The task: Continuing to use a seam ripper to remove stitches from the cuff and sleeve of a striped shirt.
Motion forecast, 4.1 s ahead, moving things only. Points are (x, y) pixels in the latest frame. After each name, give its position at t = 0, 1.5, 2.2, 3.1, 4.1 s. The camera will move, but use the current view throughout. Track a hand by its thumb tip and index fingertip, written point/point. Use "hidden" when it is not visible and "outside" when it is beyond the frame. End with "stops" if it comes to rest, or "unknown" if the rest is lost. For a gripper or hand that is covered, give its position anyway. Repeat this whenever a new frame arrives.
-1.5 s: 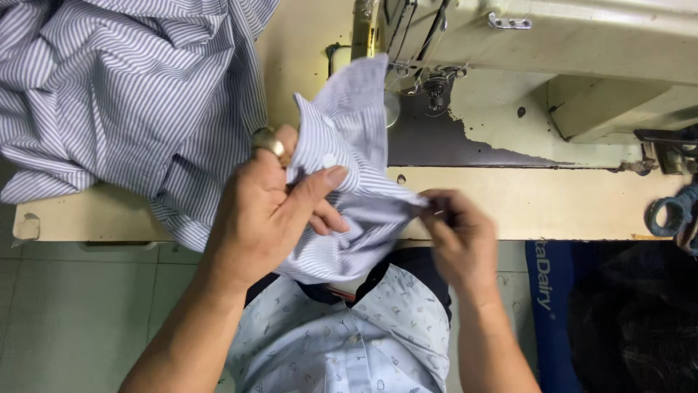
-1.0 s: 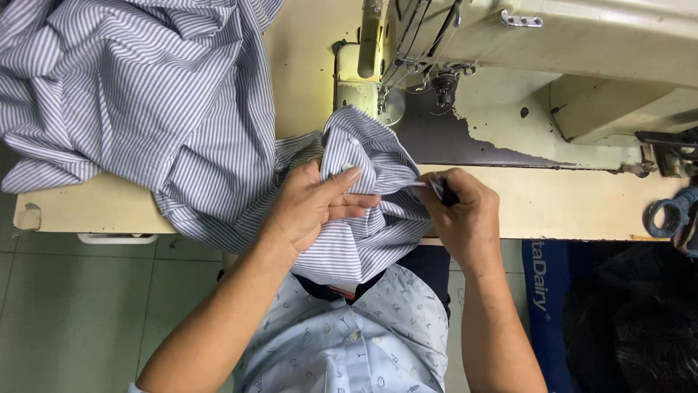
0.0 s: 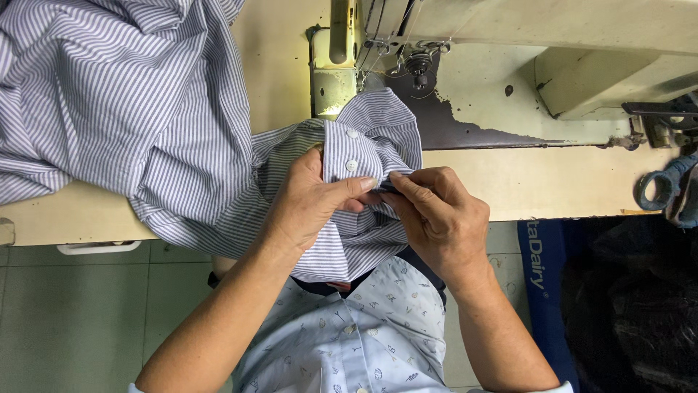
black thread snips: (397, 190) (413, 190) (413, 191) (432, 188) (414, 209)
left hand: (376, 179)/(356, 166) (380, 173)/(359, 167) (383, 172)/(371, 174) (380, 179)/(346, 173) (384, 179)/(379, 189)
right hand: (394, 189)/(391, 173) (398, 182)/(405, 167) (388, 184)/(391, 170) (397, 182)/(409, 186) (379, 208)/(384, 212)

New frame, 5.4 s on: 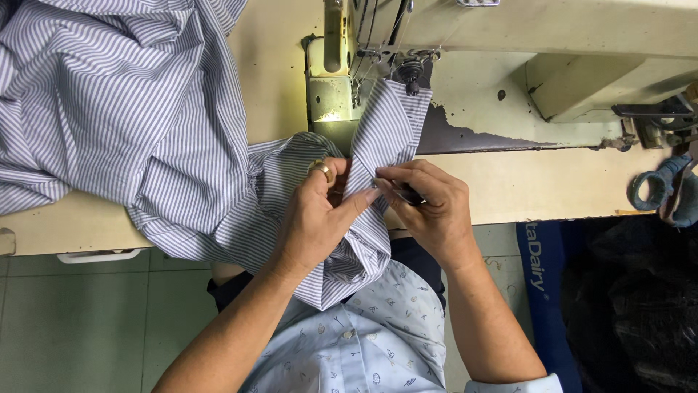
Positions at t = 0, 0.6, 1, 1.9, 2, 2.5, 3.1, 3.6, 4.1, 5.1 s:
blue and white striped shirt: (174, 142) (175, 143) (179, 141) (178, 140) (180, 140) (178, 141) (177, 141) (175, 140) (176, 142) (156, 146)
black thread snips: (405, 191) (395, 181) (406, 198) hidden hidden hidden hidden hidden (392, 195) (376, 242)
left hand: (375, 191)/(364, 181) (363, 184)/(357, 176) (358, 176)/(354, 182) (369, 189)/(366, 193) (368, 192)/(364, 197) (360, 183)/(358, 191) (360, 183)/(362, 186) (359, 191)/(359, 201) (351, 184)/(354, 190) (332, 175)/(333, 143)
right hand: (373, 182)/(374, 171) (370, 174)/(373, 169) (386, 197)/(396, 183) (378, 186)/(389, 181) (380, 184)/(388, 183) (380, 182)/(387, 183) (374, 182)/(383, 179) (373, 177)/(379, 180) (369, 186)/(367, 174) (369, 236)/(369, 216)

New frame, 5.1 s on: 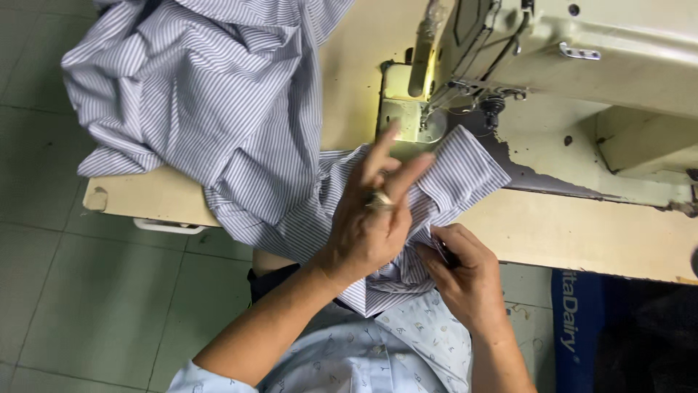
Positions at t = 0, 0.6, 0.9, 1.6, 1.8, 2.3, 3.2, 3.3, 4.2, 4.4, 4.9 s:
blue and white striped shirt: (256, 136) (262, 138) (276, 135) (280, 135) (278, 133) (279, 127) (295, 127) (294, 128) (283, 132) stops
black thread snips: (447, 254) (536, 212) (558, 209) (577, 213) stops
left hand: (402, 187)/(420, 157) (443, 240)/(432, 201) (441, 217)/(438, 210) (462, 207)/(450, 195) (470, 211)/(443, 221) (419, 200)/(390, 220) (455, 186)/(455, 200) (451, 188)/(448, 203) (447, 193)/(455, 173) (437, 195)/(449, 177) (431, 190)/(435, 188)
right hand: (422, 252)/(425, 233) (516, 201)/(538, 199) (541, 198)/(559, 189) (466, 208)/(477, 200) (481, 204)/(481, 201) (500, 187)/(509, 164) (471, 180)/(489, 162) (468, 179)/(485, 162) (460, 183)/(458, 178) (462, 180)/(459, 178) (451, 190)/(511, 127)

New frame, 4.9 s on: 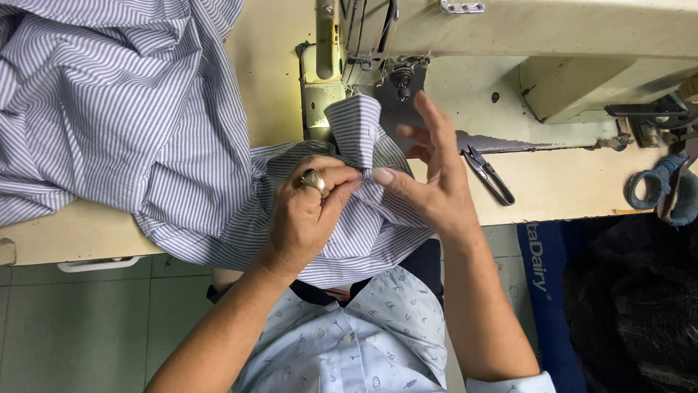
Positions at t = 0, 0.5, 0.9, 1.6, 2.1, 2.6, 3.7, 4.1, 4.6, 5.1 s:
black thread snips: (490, 176) (490, 176) (490, 176) (490, 176) (490, 176) (484, 175) (386, 202) (389, 202) (389, 200) (468, 156)
left hand: (354, 177)/(358, 174) (352, 181)/(357, 176) (374, 184)/(381, 165) (364, 204)/(373, 167) (330, 173)/(319, 113) (340, 173)/(328, 138) (362, 188)/(343, 146) (363, 192)/(348, 151) (361, 191)/(344, 153) (330, 157)/(325, 129)
right hand: (375, 173)/(423, 98) (382, 128)/(389, 141) (391, 139)/(398, 164) (372, 165)/(375, 176) (335, 220)/(339, 194) (474, 176)/(484, 160) (378, 198)/(384, 183) (378, 196)/(380, 186) (375, 197)/(380, 184) (451, 149)/(460, 141)

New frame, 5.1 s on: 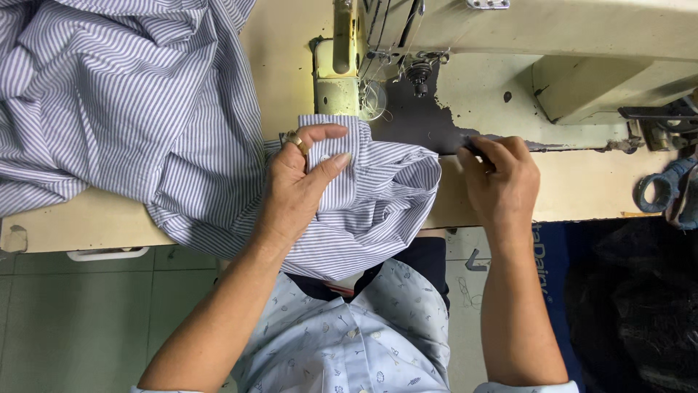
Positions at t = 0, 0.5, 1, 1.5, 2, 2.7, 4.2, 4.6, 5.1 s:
blue and white striped shirt: (193, 138) (192, 133) (191, 136) (192, 138) (194, 138) (195, 138) (187, 143) (198, 147) (173, 108)
black thread snips: (481, 157) (490, 183) stops
left hand: (345, 154)/(341, 126) (344, 121)/(323, 101) (402, 187)/(363, 176) (368, 179)/(369, 181) (384, 176)/(379, 186) (367, 176)/(366, 177) (313, 266)/(308, 262) (196, 136)/(91, 55) outside
right hand: (463, 150)/(472, 142) (393, 150)/(396, 161) (395, 159)/(391, 171) (415, 155)/(410, 165) (415, 151)/(405, 162) (440, 118)/(424, 141) (464, 152)/(531, 116) (296, 265)/(314, 201) (322, 227)/(329, 226)

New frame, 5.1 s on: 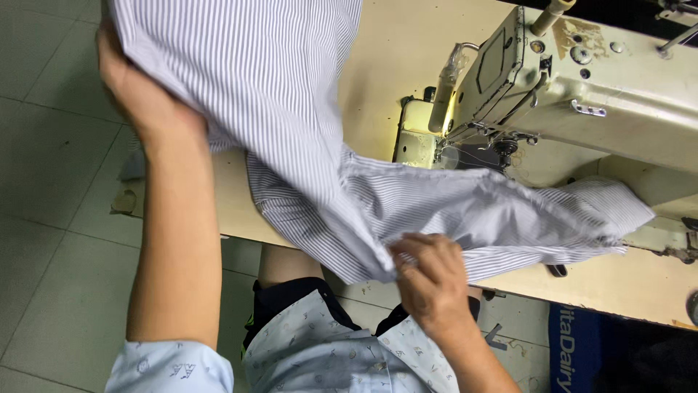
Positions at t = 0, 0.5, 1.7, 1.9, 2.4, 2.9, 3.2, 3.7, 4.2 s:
blue and white striped shirt: (305, 131) (303, 149) (343, 153) (340, 154) (334, 156) (340, 159) (344, 158) (347, 152) (335, 161)
black thread snips: (556, 269) (556, 269) (556, 269) (556, 269) (556, 269) (556, 269) (556, 269) (556, 269) (547, 244)
left hand: (107, 31)/(149, 29) (176, 68)/(104, 59) (388, 210)/(372, 205) (387, 209)/(369, 214) (370, 214)/(347, 228) (391, 203)/(380, 194) (377, 200)/(376, 190) (350, 194)/(351, 186) (371, 212)/(373, 208)
right hand: (389, 257)/(395, 257) (366, 197)/(376, 157) (390, 212)/(412, 172) (398, 177)/(384, 178) (377, 164)/(374, 180) (414, 189)/(400, 193) (475, 207)/(477, 193) (469, 218)/(468, 189) (538, 252)/(553, 240)

